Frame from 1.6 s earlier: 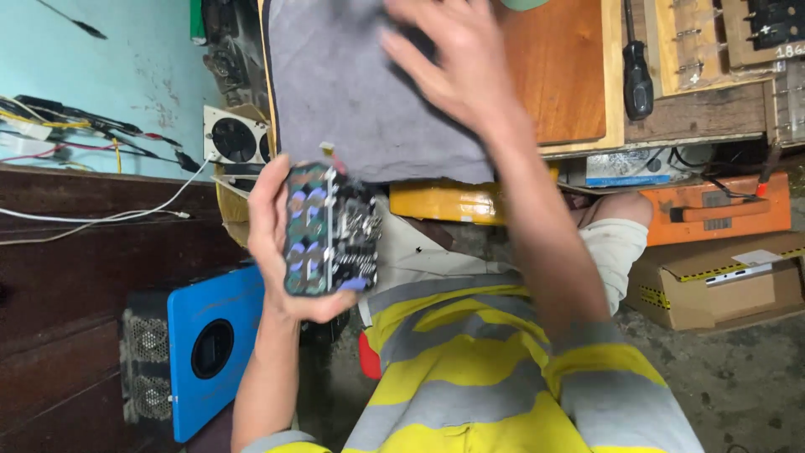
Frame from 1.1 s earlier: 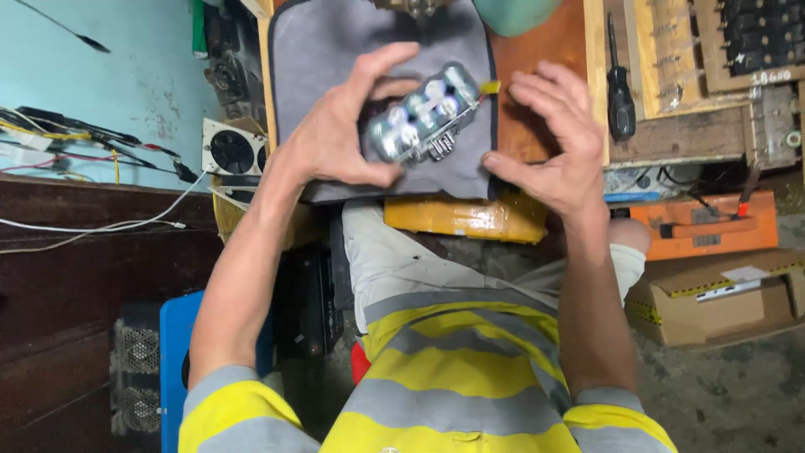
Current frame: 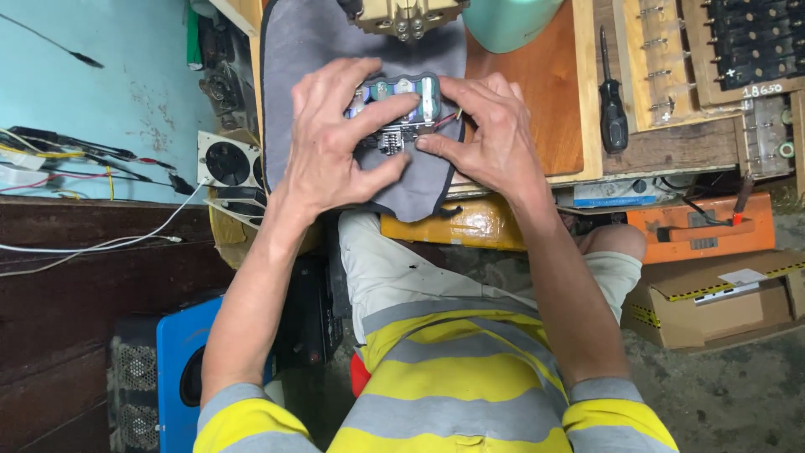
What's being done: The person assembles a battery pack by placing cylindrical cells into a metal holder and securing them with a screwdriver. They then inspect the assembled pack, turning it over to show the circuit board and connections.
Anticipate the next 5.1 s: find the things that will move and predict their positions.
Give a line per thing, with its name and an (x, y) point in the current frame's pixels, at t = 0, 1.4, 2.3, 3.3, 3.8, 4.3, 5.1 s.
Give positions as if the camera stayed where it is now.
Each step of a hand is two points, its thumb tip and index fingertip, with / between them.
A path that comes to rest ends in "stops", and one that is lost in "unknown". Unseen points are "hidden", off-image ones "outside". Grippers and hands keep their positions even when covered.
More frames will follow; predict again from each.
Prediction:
battery pack with circuit board: (395, 111) (376, 82) (373, 77) (376, 77) (375, 81) (401, 156) (402, 106)
left hand: (407, 151)/(410, 99) (373, 120)/(415, 62) (375, 115)/(406, 61) (415, 98)/(409, 63) (400, 114)/(330, 35) (400, 195)/(379, 139) (397, 148)/(377, 88)
right hand: (415, 143)/(431, 81) (407, 123)/(426, 61) (406, 115)/(424, 58) (630, 119)/(693, 93) (604, 128)/(629, 120) (608, 133)/(623, 130) (585, 131)/(626, 122)

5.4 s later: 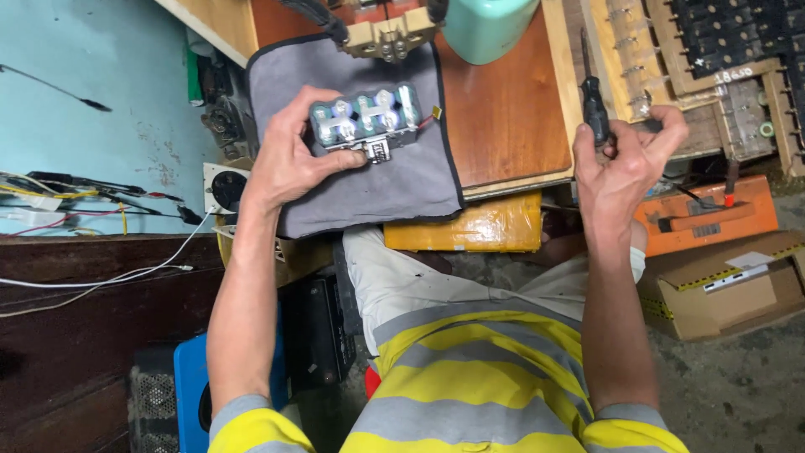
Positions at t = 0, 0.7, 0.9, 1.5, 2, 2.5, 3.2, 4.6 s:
black-handled screwdriver: (592, 96) (592, 103) (614, 115) (627, 112) (692, 143) (619, 177) (509, 173) (426, 175)
left hand: (363, 161)/(343, 107) (370, 162)/(350, 110) (371, 160)/(349, 107) (371, 159)/(347, 106) (371, 157)/(344, 110) (373, 158)/(317, 97) (409, 136)/(399, 107) (401, 130)/(403, 111)
right hand: (587, 123)/(603, 124) (597, 131)/(604, 133) (635, 146)/(637, 137) (630, 130)/(670, 111) (768, 153)/(721, 131) (677, 142)/(622, 166) (474, 173)/(498, 174) (402, 183)/(406, 180)

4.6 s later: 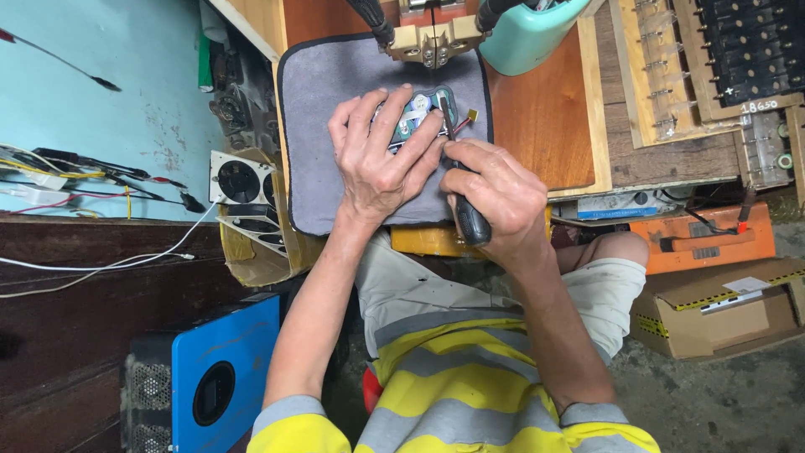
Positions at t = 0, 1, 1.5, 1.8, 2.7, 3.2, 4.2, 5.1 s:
battery pack with circuit board: (410, 120) (408, 106) (406, 98) stops
black-handled screwdriver: (460, 182) (451, 170) (451, 166) (451, 162) (444, 162) (444, 162) (439, 162) (437, 161)
left hand: (440, 135)/(442, 117) (432, 123)/(433, 104) (437, 119)/(431, 95) (433, 116)/(430, 94) (427, 112)/(428, 93) stops
right hand: (443, 190)/(443, 187) (453, 158)/(438, 171) (459, 156)/(441, 169) (453, 151)/(439, 166) (450, 152)/(433, 167) (449, 152)/(433, 168) (443, 153)/(428, 167) (440, 155)/(425, 169)

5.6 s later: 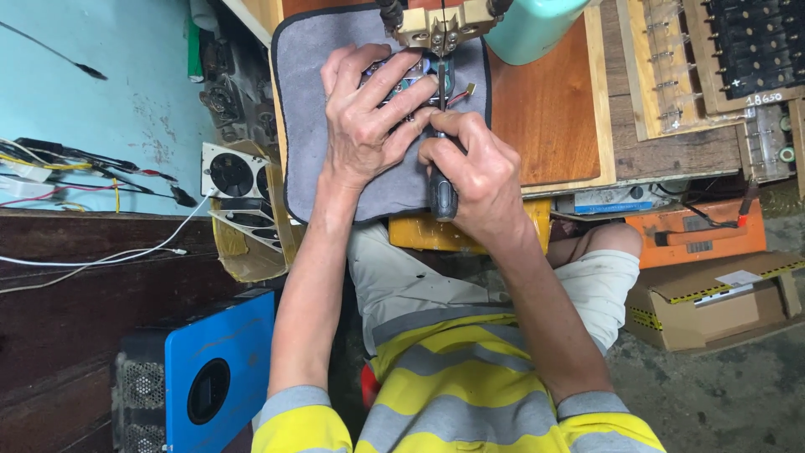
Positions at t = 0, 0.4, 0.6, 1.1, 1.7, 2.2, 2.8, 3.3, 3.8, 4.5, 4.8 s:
black-handled screwdriver: (443, 152) (443, 151) (444, 151) (445, 151) (444, 151) (445, 151) (597, 177) (624, 104) (633, 101) stops
left hand: (429, 104)/(430, 81) (430, 99)/(431, 79) (431, 101)/(432, 81) (430, 100)/(432, 80) (430, 101)/(431, 79) (430, 100)/(433, 78) (440, 103)/(427, 77) (433, 124)/(372, 44) (423, 128)/(367, 43) (418, 117)/(362, 42) (416, 109)/(356, 30)
right hand: (444, 146)/(430, 160) (444, 144)/(430, 157) (446, 145)/(431, 159) (445, 144)/(430, 158) (446, 144)/(431, 159) (442, 142)/(430, 157) (576, 128)/(572, 160) (564, 140)/(604, 84) (502, 110)/(526, 80) (425, 104)/(450, 68) (428, 100)/(442, 74)

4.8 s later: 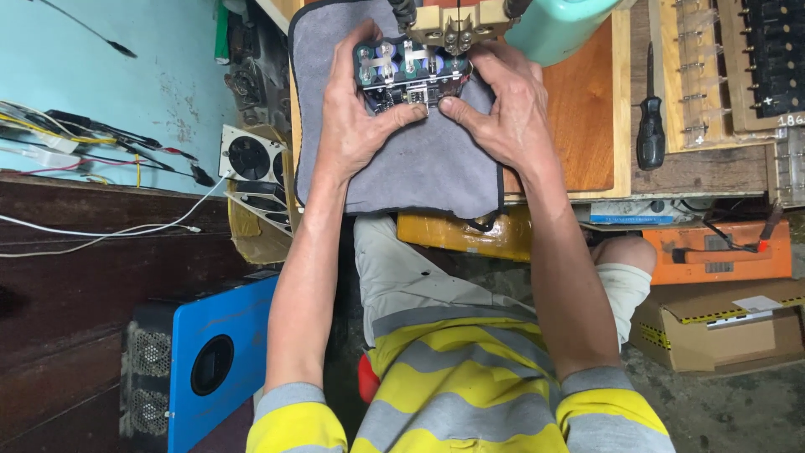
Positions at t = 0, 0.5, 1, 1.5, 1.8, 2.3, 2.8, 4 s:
left hand: (426, 107)/(371, 24) (427, 100)/(368, 13) (426, 101)/(368, 12) (426, 99)/(369, 7) (425, 98)/(370, 8) (428, 99)/(373, 11) (427, 98)/(376, 13) (426, 108)/(388, 27)
right hand: (440, 99)/(457, 72) (442, 99)/(466, 59) stops

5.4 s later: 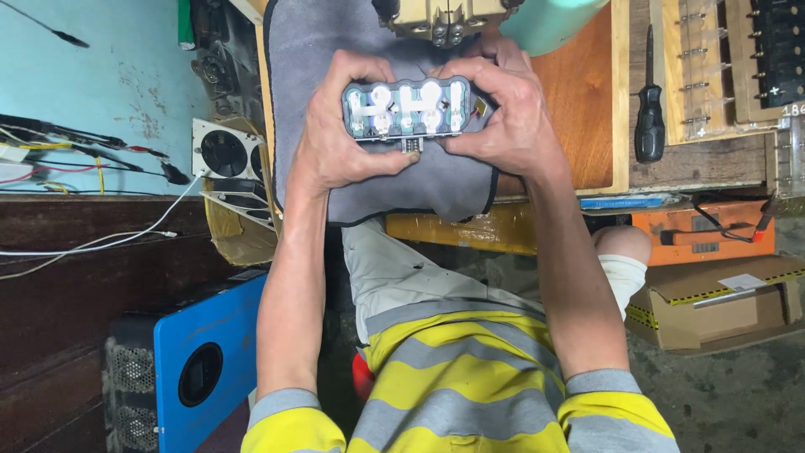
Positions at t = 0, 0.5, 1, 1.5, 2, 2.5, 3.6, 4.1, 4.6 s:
battery pack with circuit board: (405, 111) (400, 87) (396, 82) stops
left hand: (410, 148)/(387, 82) (407, 128)/(370, 54) (406, 124)/(369, 50) stops
right hand: (441, 135)/(439, 75) (422, 123)/(448, 72) (419, 121)/(456, 74) (418, 118)/(454, 72) (421, 120)/(453, 63) (419, 121)/(453, 69) stops

